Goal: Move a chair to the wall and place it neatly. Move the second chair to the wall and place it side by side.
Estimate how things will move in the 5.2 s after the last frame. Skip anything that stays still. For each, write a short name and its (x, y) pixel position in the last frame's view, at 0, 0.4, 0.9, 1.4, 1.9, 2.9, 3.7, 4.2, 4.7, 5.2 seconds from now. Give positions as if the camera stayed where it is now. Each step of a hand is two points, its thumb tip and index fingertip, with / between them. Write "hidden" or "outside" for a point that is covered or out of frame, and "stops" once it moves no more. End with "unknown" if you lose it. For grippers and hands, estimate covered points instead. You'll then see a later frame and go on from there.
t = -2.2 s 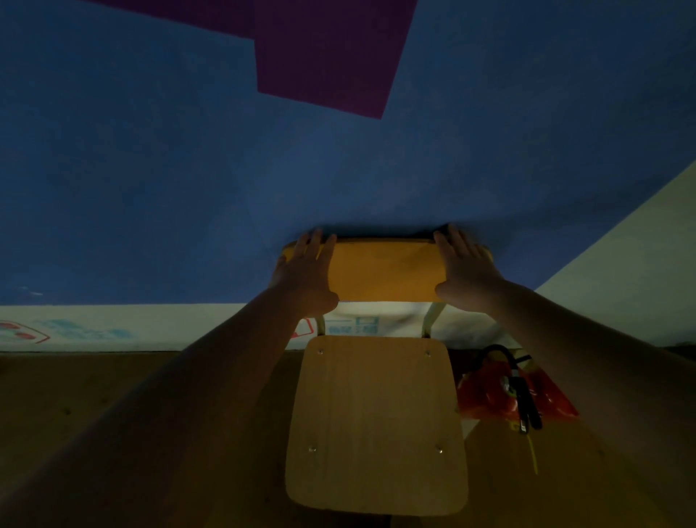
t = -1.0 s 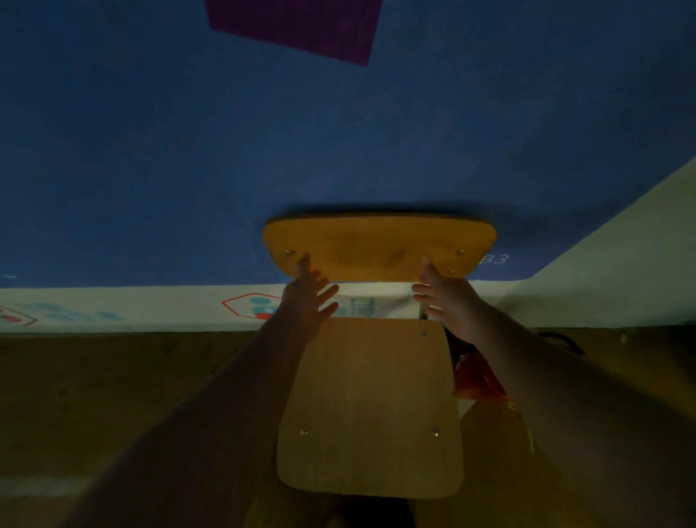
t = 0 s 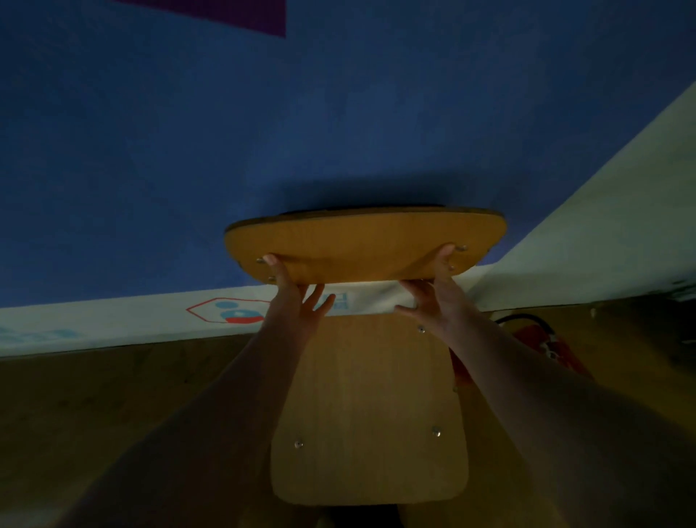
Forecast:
wooden school chair with orange backrest and tan seat: (368, 351) (379, 327) (374, 365) (374, 365) (374, 365) hidden hidden hidden hidden hidden
left hand: (268, 247)/(305, 271) (294, 241)/(315, 268) (292, 250)/(286, 266) (168, 98)/(179, 58) unknown
right hand: (449, 240)/(420, 263) (449, 230)/(425, 255) (424, 264)/(426, 281) (438, 188)/(437, 146) unknown

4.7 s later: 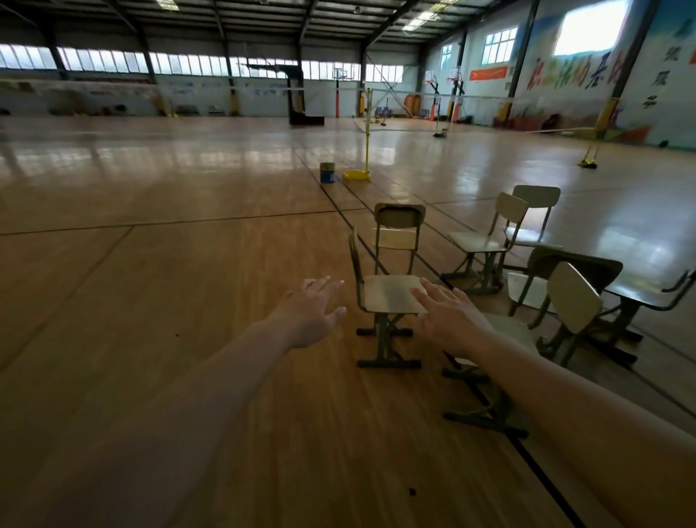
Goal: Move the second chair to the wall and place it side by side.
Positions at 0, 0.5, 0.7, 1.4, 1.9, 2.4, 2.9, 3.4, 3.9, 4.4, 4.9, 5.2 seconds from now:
left hand: (345, 306)/(341, 276) (334, 234)/(335, 218) (305, 223)/(307, 210) (317, 198)/(323, 190) (307, 192)/(314, 188) (322, 198)/(331, 196) (340, 223)/(352, 223) (343, 236)/(356, 230) (351, 233)/(364, 226) (388, 225)/(407, 217) (420, 217)/(419, 223) (429, 210)/(422, 222)
right hand: (413, 318)/(410, 282) (371, 246)/(370, 225) (345, 230)/(346, 214) (345, 212)/(350, 200) (339, 205)/(348, 199) (341, 218)/(351, 213) (344, 244)/(357, 236) (340, 251)/(356, 241) (349, 246)/(365, 237) (390, 236)/(410, 224) (416, 233)/(438, 223) (420, 230)/(434, 222)

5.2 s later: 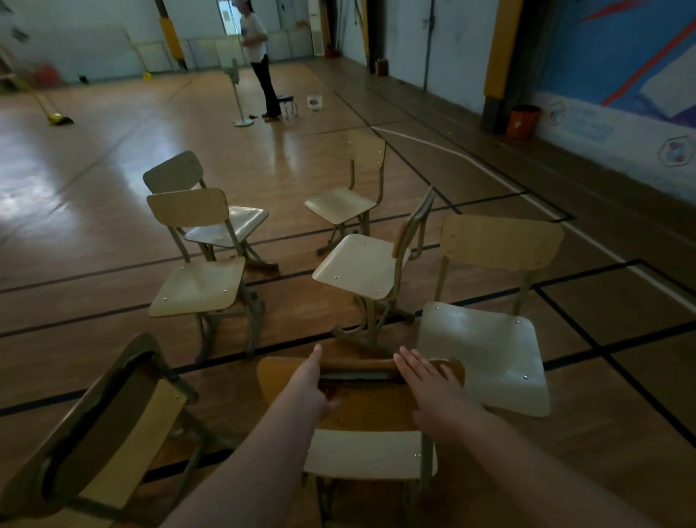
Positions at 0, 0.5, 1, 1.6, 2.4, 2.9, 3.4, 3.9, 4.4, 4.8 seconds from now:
wooden school chair with yellow backrest and pale seat: (368, 435) (355, 447) (351, 462) (351, 488) outside outside hidden hidden outside outside
left hand: (333, 343)/(320, 374) (331, 366)/(316, 392) (323, 382)/(319, 406) (320, 404)/(315, 419) outside outside unknown
right hand: (411, 399)/(395, 348) (396, 372)/(388, 404) (394, 381)/(401, 408) (396, 400)/(407, 428) outside outside unknown

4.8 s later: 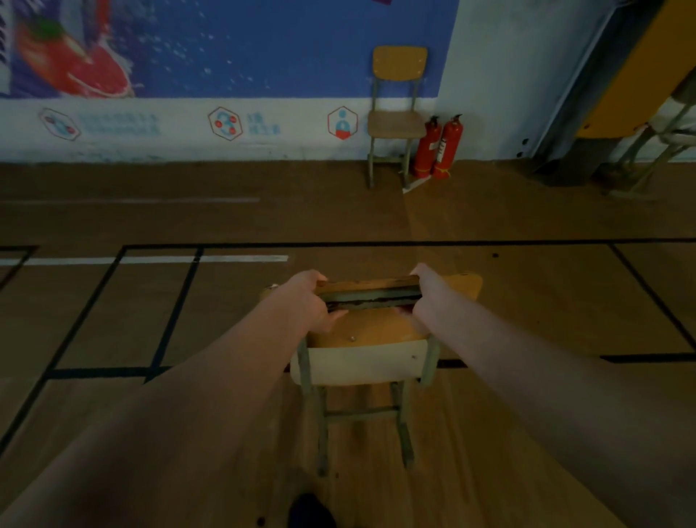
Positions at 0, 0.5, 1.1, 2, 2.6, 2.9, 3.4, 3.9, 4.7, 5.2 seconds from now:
wooden school chair with yellow backrest and pale seat: (362, 359) (327, 234) (339, 159) (327, 97) (310, 73) (310, 75) (311, 74) (313, 78) (313, 86) (314, 92)
left hand: (339, 280)/(324, 292) (316, 172)/(306, 185) (322, 119)/(315, 130) (322, 73)/(312, 68) (302, 52)/(296, 67) (303, 58)/(300, 69) (304, 53)/(299, 66) (304, 60)/(299, 73) (301, 79)/(301, 91) (302, 91)/(302, 98)
right hand: (399, 270)/(398, 282) (358, 172)/(361, 184) (358, 116)/(359, 124) (343, 66)/(345, 76) (323, 52)/(326, 61) (322, 54)/(326, 66) (324, 53)/(328, 65) (324, 59)/(327, 69) (326, 79)/(328, 90) (326, 89)/(329, 99)

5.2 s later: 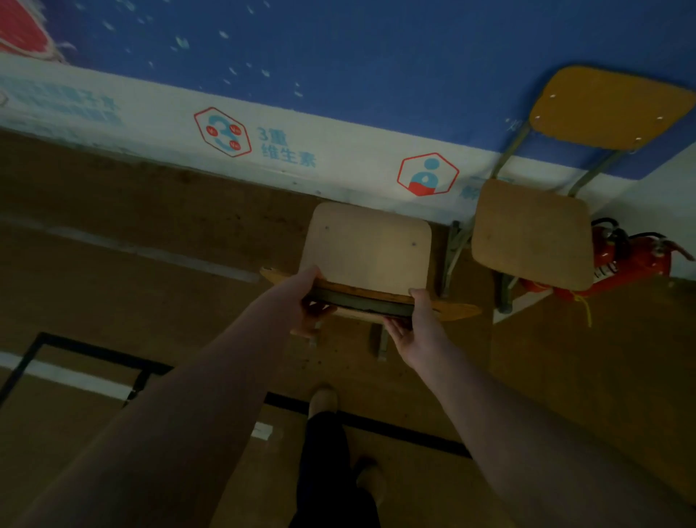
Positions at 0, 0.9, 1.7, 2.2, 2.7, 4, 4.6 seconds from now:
wooden school chair with yellow backrest and pale seat: (364, 283) (355, 300) (337, 278) (264, 258) (243, 267) (272, 268) (348, 185)
left hand: (330, 281)/(329, 291) (323, 311)/(320, 326) (276, 252)/(281, 275) (188, 190)/(186, 219) (160, 221)/(159, 253) (222, 331)/(184, 320) (266, 187)/(265, 161)
right hand: (402, 289)/(402, 303) (394, 338)/(395, 374) (360, 322)/(372, 310) (274, 239)/(277, 242) (229, 249)/(230, 253) (176, 234)/(132, 251) (334, 84)/(316, 88)

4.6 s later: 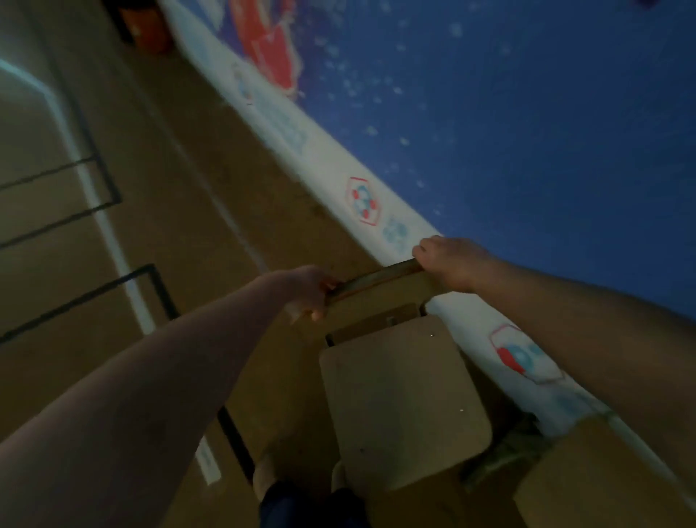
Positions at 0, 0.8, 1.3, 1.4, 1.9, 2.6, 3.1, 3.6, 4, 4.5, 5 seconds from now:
wooden school chair with yellow backrest and pale seat: (394, 365) (452, 337) (455, 322) (458, 318) (489, 301) (497, 289) (498, 286) stops
left hand: (316, 320)/(339, 287) (456, 236)/(492, 229) (457, 247)/(490, 216) (462, 243)/(492, 212) (489, 232)/(514, 192) (499, 226)/(519, 190) (503, 225)/(521, 190) (499, 227)/(521, 190) stops
right hand: (443, 264)/(424, 257) (575, 318)/(568, 300) (574, 300)/(566, 277) (576, 295)/(568, 274) (592, 271)/(586, 251) (568, 270)/(597, 234) (567, 266)/(597, 233) (566, 269)/(597, 231) (565, 269)/(597, 231) (571, 272)/(598, 230) (572, 272)/(599, 230)

